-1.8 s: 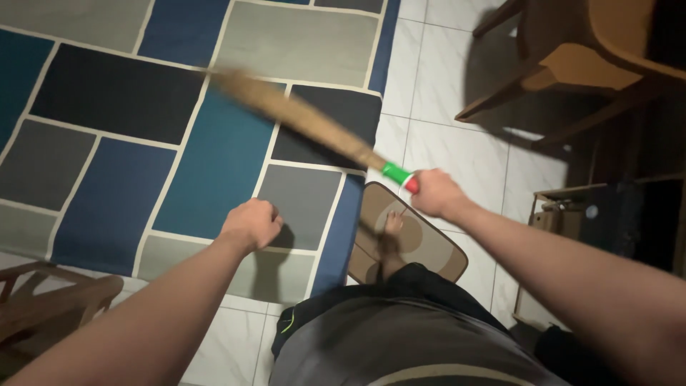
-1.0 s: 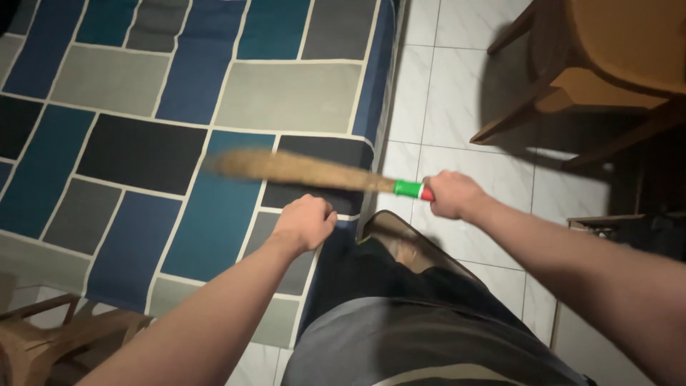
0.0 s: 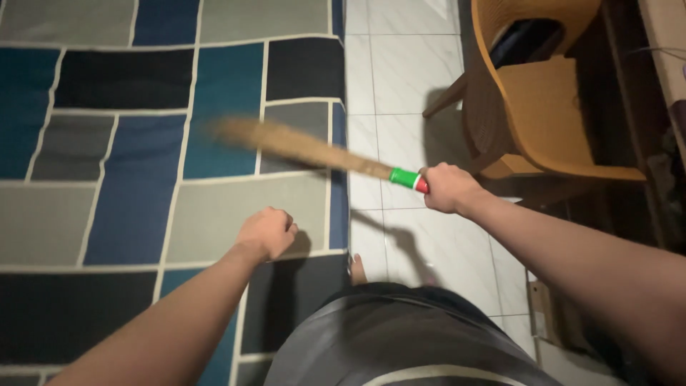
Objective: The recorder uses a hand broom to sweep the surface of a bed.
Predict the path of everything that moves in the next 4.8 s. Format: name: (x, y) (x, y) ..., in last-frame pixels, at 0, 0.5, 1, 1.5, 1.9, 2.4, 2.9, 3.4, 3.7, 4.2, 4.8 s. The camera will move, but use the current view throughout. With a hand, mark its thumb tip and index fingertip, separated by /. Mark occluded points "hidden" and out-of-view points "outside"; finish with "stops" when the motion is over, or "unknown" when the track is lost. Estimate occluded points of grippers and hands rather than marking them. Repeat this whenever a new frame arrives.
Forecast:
stick hand broom with green and red handle: (327, 155) (279, 183) (341, 49) (317, 81) outside (333, 18) outside outside outside outside outside
left hand: (293, 228)/(289, 233) (261, 179)/(258, 184) (267, 151)/(268, 158) (309, 67)/(309, 77) (316, 29)/(310, 41) (330, 6)/(319, 16) outside outside outside outside outside
right hand: (434, 196)/(427, 187) (378, 203)/(366, 187) (406, 118)/(409, 114) (406, 80)/(393, 79) (416, 33)/(419, 32) (414, 30)/(405, 29) outside outside outside outside outside

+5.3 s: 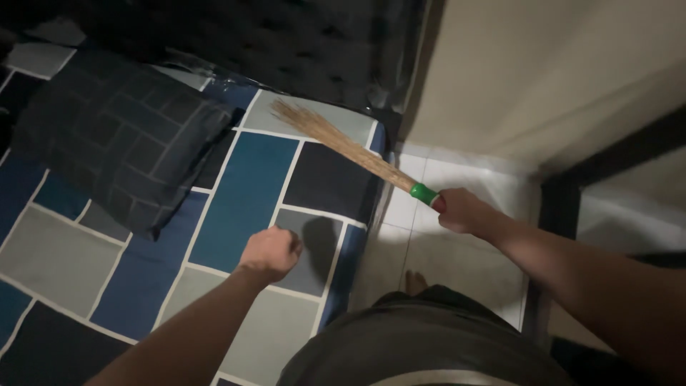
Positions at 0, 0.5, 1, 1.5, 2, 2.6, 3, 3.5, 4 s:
stick hand broom with green and red handle: (359, 155) (344, 194) (313, 174) (233, 169) (257, 231) (293, 275) (240, 221) (269, 297) (229, 297)
left hand: (298, 246)/(293, 252) (334, 197)/(326, 202) (266, 159)/(270, 163) (249, 237)/(253, 244) (324, 237)/(331, 246) (466, 256)/(475, 261) (434, 281)/(442, 286) (471, 344)/(478, 344) (503, 378)/(507, 375)
right hand: (447, 216)/(445, 211) (453, 178)/(434, 168) (401, 130)/(372, 126) (313, 116)/(302, 121) (296, 135)/(282, 143) (317, 178)/(308, 184) (300, 173)/(293, 166) (326, 220)/(319, 221) (302, 253)/(296, 247)

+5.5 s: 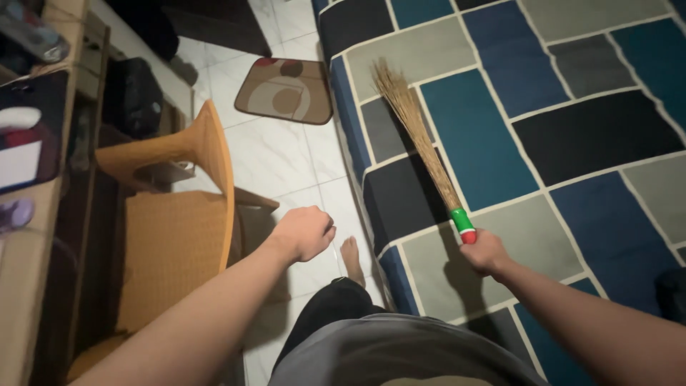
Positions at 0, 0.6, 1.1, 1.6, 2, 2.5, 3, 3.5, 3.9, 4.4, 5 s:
stick hand broom with green and red handle: (429, 157) (472, 102) (408, 74) (422, 63) (385, 37) (397, 11) (379, 10) (406, 0) outside outside outside
left hand: (331, 229)/(321, 235) (303, 135)/(295, 143) (265, 114)/(261, 124) (252, 113)/(248, 124) (252, 89)/(249, 97) (255, 63)/(254, 68) (243, 56)/(246, 64) (241, 54)/(245, 61) (245, 31)/(247, 40) (246, 18)/(247, 25) (247, 20)/(247, 28)
right hand: (466, 248)/(466, 244) (468, 182)/(480, 182) (444, 151)/(446, 153) (418, 137)/(425, 141) (409, 109)/(414, 113) (410, 78)/(417, 84) (402, 75)/(409, 77) (398, 71)/(405, 77) (400, 64)/(406, 66) (389, 58)/(396, 59) (414, 47)/(420, 57)

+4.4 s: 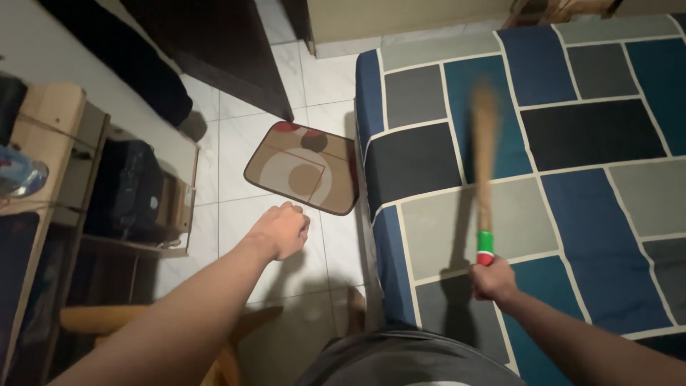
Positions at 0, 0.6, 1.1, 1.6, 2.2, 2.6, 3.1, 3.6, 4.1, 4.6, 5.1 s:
stick hand broom with green and red handle: (483, 180) (544, 178) (439, 170) (526, 185) (501, 171) (514, 170) (449, 166) (584, 183) (448, 148) (558, 158) (454, 87)
left hand: (302, 232)/(300, 233) (302, 233)/(299, 236) (305, 237)/(302, 241) (301, 240)/(301, 244) (305, 236)/(305, 239) (297, 238)/(297, 242) (301, 238)/(301, 242) (301, 240)/(301, 245) (323, 213)/(322, 217) (325, 185)/(320, 192) (288, 106)/(285, 113)
right hand: (473, 271)/(479, 267) (499, 245)/(503, 255) (472, 266)/(473, 262) (484, 257)/(488, 265) (496, 262)/(505, 259) (484, 245)/(494, 248) (477, 262)/(477, 254) (533, 253)/(543, 236) (472, 229)/(480, 220) (510, 219)/(525, 227) (449, 156)/(462, 162)

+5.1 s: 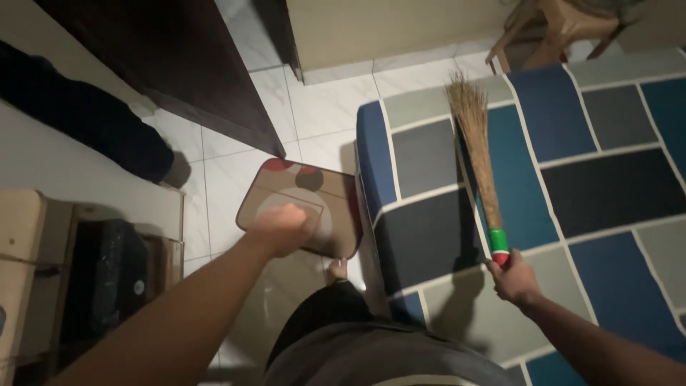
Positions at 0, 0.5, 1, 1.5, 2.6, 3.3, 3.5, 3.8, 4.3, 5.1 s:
stick hand broom with green and red handle: (483, 177) (526, 154) (481, 124) (556, 159) (533, 115) (541, 106) (526, 115) (493, 103) (484, 116) (486, 109)
left hand: (301, 229)/(296, 234) (273, 173)/(275, 175) (298, 131)/(297, 129) (305, 101)/(305, 106) outside/(384, 0) outside/(352, 0) (345, 7)/(343, 15) outside outside outside
right hand: (485, 260)/(498, 264) (463, 227)/(475, 215) (469, 198)/(483, 206) (468, 213)/(480, 211) (459, 133)/(468, 151) (465, 129)/(468, 150) (453, 143)/(453, 164) (422, 136)/(431, 151) (418, 155)/(426, 171) (425, 151)/(438, 170)

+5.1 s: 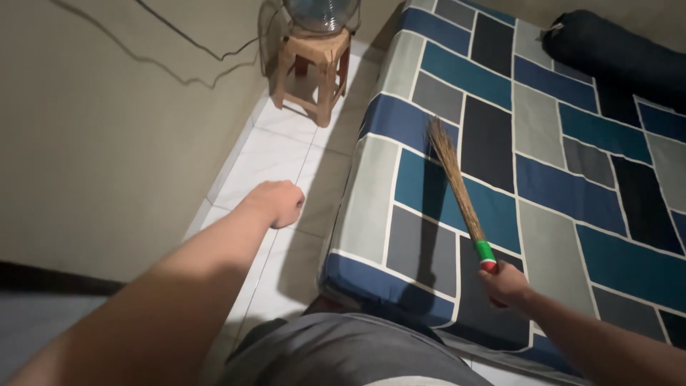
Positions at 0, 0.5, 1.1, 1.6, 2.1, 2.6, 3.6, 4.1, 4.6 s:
stick hand broom with green and red handle: (462, 197) (425, 202) (486, 196) (468, 198) (461, 200) (465, 193) (450, 190) (439, 198) (421, 194)
left hand: (291, 209)/(294, 211) (270, 208)/(275, 212) (261, 228)/(269, 230) (265, 235)/(271, 236) (262, 240)/(268, 243) (251, 240)/(258, 241) (239, 267)/(244, 266) (242, 263)/(248, 262) (242, 258)/(249, 257)
right hand: (481, 274)/(495, 271) (476, 273)/(479, 268) (492, 257)/(498, 268) (491, 264)/(497, 270) (474, 272)/(485, 275) (467, 255)/(479, 260) (441, 250)/(452, 253) (445, 270)/(461, 268) (448, 280)/(461, 270)

